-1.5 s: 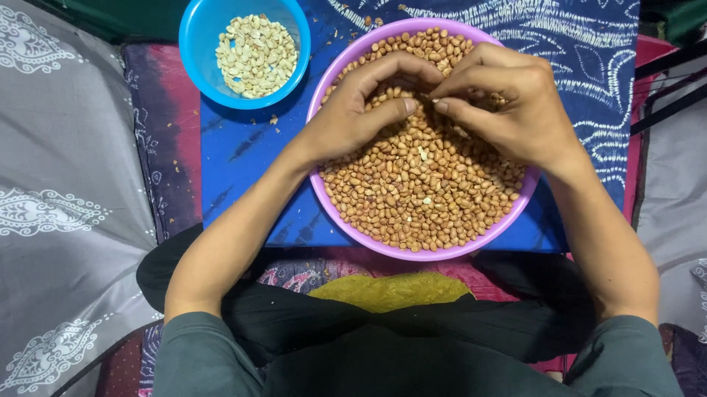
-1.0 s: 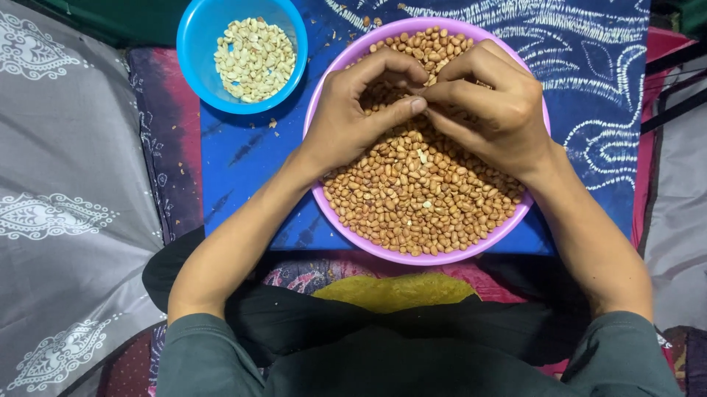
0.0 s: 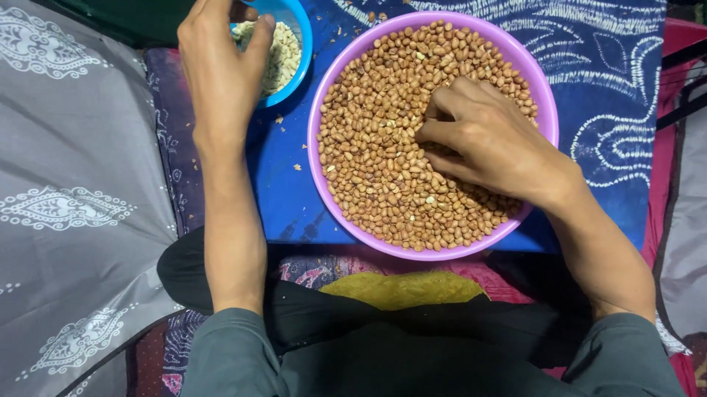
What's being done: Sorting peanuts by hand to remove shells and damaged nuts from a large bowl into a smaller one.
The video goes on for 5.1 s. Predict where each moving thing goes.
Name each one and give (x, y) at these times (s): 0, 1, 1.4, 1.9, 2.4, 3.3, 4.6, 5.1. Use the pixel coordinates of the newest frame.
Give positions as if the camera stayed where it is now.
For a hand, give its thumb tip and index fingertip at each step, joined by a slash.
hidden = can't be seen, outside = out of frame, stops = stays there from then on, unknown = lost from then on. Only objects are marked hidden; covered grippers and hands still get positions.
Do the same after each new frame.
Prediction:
left hand: (266, 22)/outside (438, 121)/(443, 84) (369, 58)/(373, 46) (294, 17)/(297, 1) (442, 115)/(450, 84) (241, 16)/(243, 8) (402, 55)/(397, 45) (249, 53)/(245, 46)
right hand: (432, 160)/(426, 139) (438, 114)/(436, 102) (445, 99)/(448, 96) (455, 101)/(461, 90) (447, 111)/(444, 96) (479, 77)/(470, 65) (484, 79)/(481, 68) (481, 76)/(474, 72)

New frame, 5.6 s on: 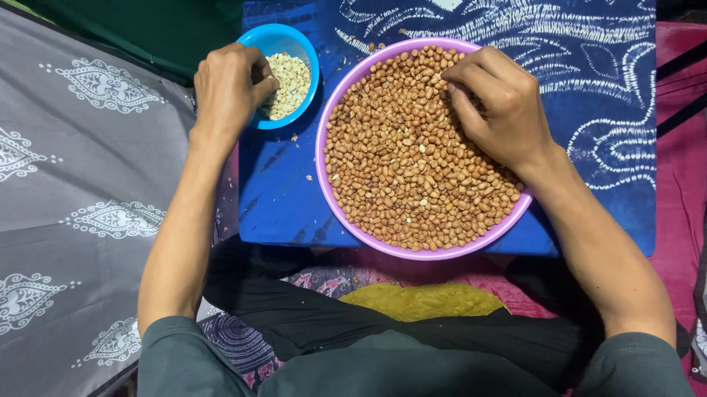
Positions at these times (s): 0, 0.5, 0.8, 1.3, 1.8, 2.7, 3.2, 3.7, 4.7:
left hand: (269, 84)/(259, 78) (400, 155)/(384, 92) (425, 174)/(422, 96) (400, 118)/(417, 99) (385, 116)/(405, 80) (399, 129)/(405, 119) (410, 133)/(405, 124) (400, 122)/(401, 115) (369, 92)/(385, 64)
right hand: (455, 86)/(448, 79) (445, 100)/(447, 90) (440, 97)/(451, 101) (445, 103)/(438, 96) (419, 130)/(418, 118) (448, 108)/(439, 101) (440, 118)/(439, 108) (469, 73)/(461, 63) (411, 81)/(408, 104)

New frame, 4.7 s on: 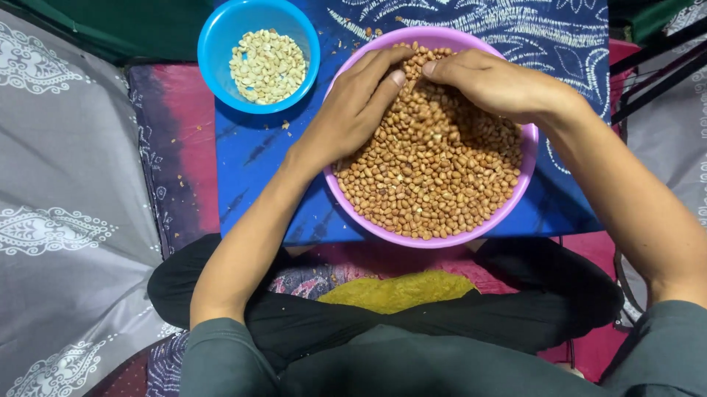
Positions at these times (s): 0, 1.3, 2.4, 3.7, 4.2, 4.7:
handful of brown peanuts: (420, 73) (437, 95) (441, 103) hidden hidden (433, 100)
left hand: (398, 80)/(409, 51) (410, 96)/(426, 69) (414, 99)/(428, 73) (408, 113)/(429, 78) (415, 113)/(431, 83) (414, 97)/(428, 78)
right hand: (434, 70)/(419, 95) (451, 76)/(420, 104) (466, 79)/(429, 98) (482, 120)/(462, 92) (456, 250)/(435, 225) (434, 153)/(421, 146)

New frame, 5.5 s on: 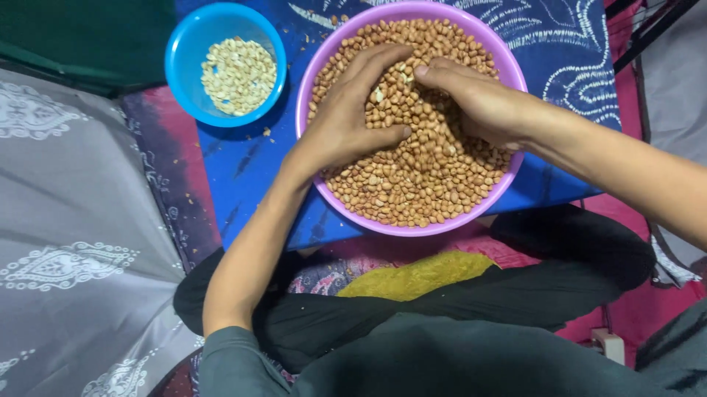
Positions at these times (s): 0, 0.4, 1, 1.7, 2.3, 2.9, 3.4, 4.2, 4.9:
handful of brown peanuts: (400, 90) (406, 91) (402, 112) hidden hidden hidden hidden hidden hidden
left hand: (402, 138)/(409, 50) (399, 125)/(407, 55) (374, 85)/(400, 56) (378, 104)/(400, 57) (372, 158)/(389, 141) (376, 162)/(388, 143) (385, 155)/(380, 146) (208, 71)/(192, 50) (246, 52)/(241, 46)
right hand: (424, 71)/(408, 80) (439, 53)/(404, 66) (434, 67)/(393, 90) (427, 111)/(420, 107) (427, 119)/(426, 114) (434, 126)/(423, 115) (430, 90)/(437, 88) (428, 69)/(430, 69) (411, 87)/(412, 74)

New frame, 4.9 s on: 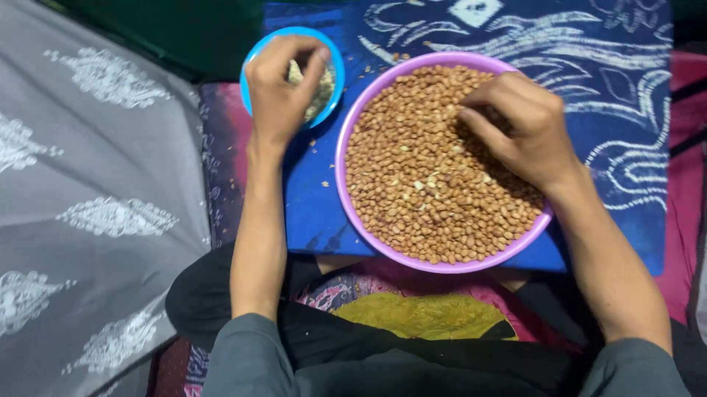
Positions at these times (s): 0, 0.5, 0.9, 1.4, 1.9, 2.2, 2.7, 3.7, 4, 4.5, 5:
left hand: (324, 58)/(321, 52) (436, 127)/(449, 95) (434, 131)/(441, 97) (428, 133)/(436, 114) (359, 78)/(359, 63) (302, 48)/(296, 40) (382, 189)/(401, 167) (416, 155)/(410, 142) (328, 70)/(328, 62) (288, 61)/(298, 53) (277, 54)/(292, 64)
right hand: (465, 116)/(468, 104) (449, 125)/(451, 122) (448, 130)/(447, 128) (447, 136)/(446, 131) (470, 115)/(466, 103) (470, 111)/(466, 98) (463, 161)/(456, 144) (459, 139)/(460, 133) (464, 127)/(469, 117) stops

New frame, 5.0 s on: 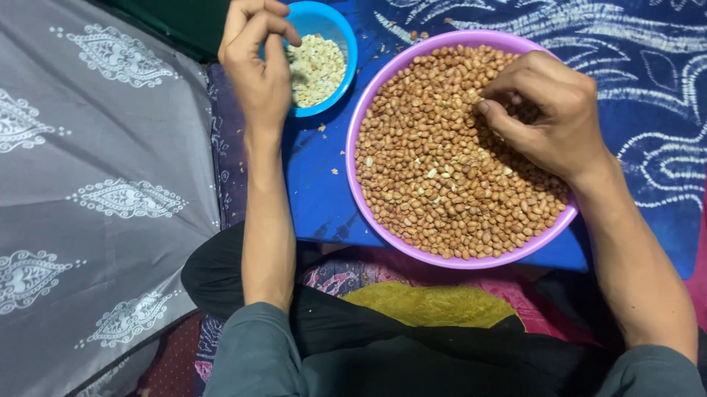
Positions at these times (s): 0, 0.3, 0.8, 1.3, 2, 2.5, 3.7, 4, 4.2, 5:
left hand: (280, 35)/(295, 45) (319, 42)/(332, 21) (314, 80)/(309, 68) (419, 88)/(424, 79) (307, 47)/(305, 25) (322, 76)/(324, 53) (471, 136)/(484, 127) (482, 132)/(497, 124) (485, 134)/(496, 112) (475, 152)/(480, 139)
right hand: (485, 105)/(488, 94) (483, 109)/(485, 100) (484, 106)/(486, 98) (483, 108)/(487, 101) (470, 117)/(470, 108) (493, 95)/(493, 91) (509, 84)/(515, 81) (519, 74)/(521, 71) (519, 72)/(521, 71) (513, 77)/(514, 72)

